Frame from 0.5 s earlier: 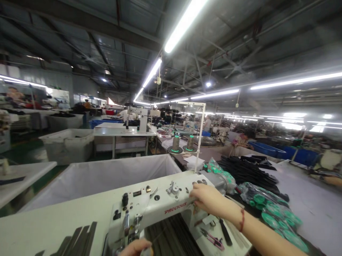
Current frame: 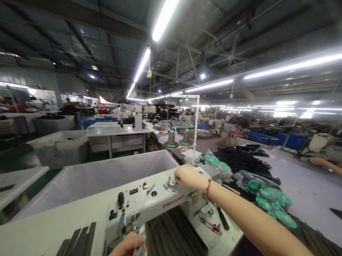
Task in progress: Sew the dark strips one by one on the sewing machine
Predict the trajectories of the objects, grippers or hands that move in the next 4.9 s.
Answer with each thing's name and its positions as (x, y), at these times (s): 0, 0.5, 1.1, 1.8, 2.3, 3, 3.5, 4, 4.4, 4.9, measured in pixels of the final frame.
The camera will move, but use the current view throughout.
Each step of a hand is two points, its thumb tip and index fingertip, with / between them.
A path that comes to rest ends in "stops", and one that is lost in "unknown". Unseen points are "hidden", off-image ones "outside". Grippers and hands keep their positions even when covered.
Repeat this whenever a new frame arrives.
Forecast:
empty metal bobbin: hidden (163, 217) (168, 204) (169, 191) (170, 183) stops
right hand: (170, 180)/(174, 180) (172, 179)/(173, 178) (175, 176)/(174, 178) (172, 179)/(172, 179) (173, 181)/(174, 181) (182, 180)/(181, 180) (171, 177)/(173, 178) (171, 182)/(173, 183) (171, 183)/(174, 183) (174, 180)/(176, 181)

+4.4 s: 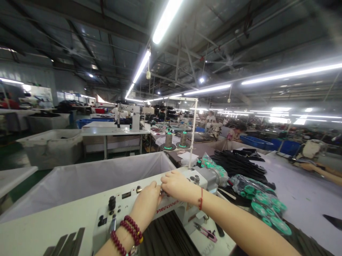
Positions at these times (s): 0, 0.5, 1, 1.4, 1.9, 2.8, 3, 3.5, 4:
pink-handled thread snips: (206, 233) (206, 233) (206, 233) (206, 233) (206, 233) (206, 233) (206, 233) (202, 230) (200, 228)
right hand: (166, 187)/(168, 187) (169, 184)/(171, 185) (170, 180)/(172, 181) (171, 180)/(173, 181) (169, 183)/(170, 185) (189, 159)/(190, 156) (183, 159)/(185, 157) (198, 219)/(199, 220) (204, 227)/(198, 226)

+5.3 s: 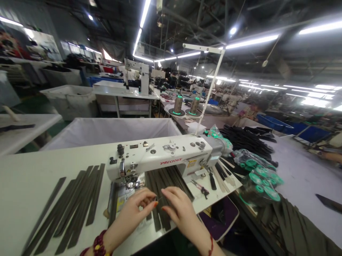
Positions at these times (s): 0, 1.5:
metal bobbin wound with thread: (157, 200) (135, 208)
left hand: (156, 202)/(157, 201) (137, 210)/(141, 200)
right hand: (167, 204)/(164, 191) (147, 205)/(145, 211)

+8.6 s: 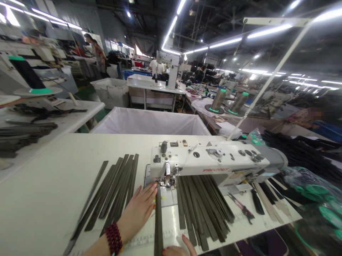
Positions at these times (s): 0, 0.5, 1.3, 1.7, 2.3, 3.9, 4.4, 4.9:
dark fabric strip: (159, 219) (159, 217) (159, 206) (160, 194) (158, 189) (137, 157) (147, 225) (157, 219)
left hand: (152, 202)/(159, 190) (152, 202)/(159, 189) (152, 204)/(159, 190) (152, 200)/(157, 188) (153, 199)/(158, 187) (145, 159)/(141, 162) (151, 217)/(150, 221) (152, 204)/(158, 191)

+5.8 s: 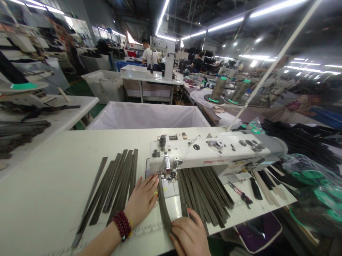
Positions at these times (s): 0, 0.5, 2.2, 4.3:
dark fabric strip: (161, 196) (161, 185) hidden hidden
dark fabric strip: hidden hidden (194, 207) (161, 209)
left hand: (155, 193)/(160, 180) (156, 191)/(159, 180) (157, 165)/(163, 163) (153, 195)/(160, 183)
right hand: (176, 231)/(172, 232) (170, 208)/(169, 209) (205, 226)/(203, 220) (168, 237)/(163, 242)

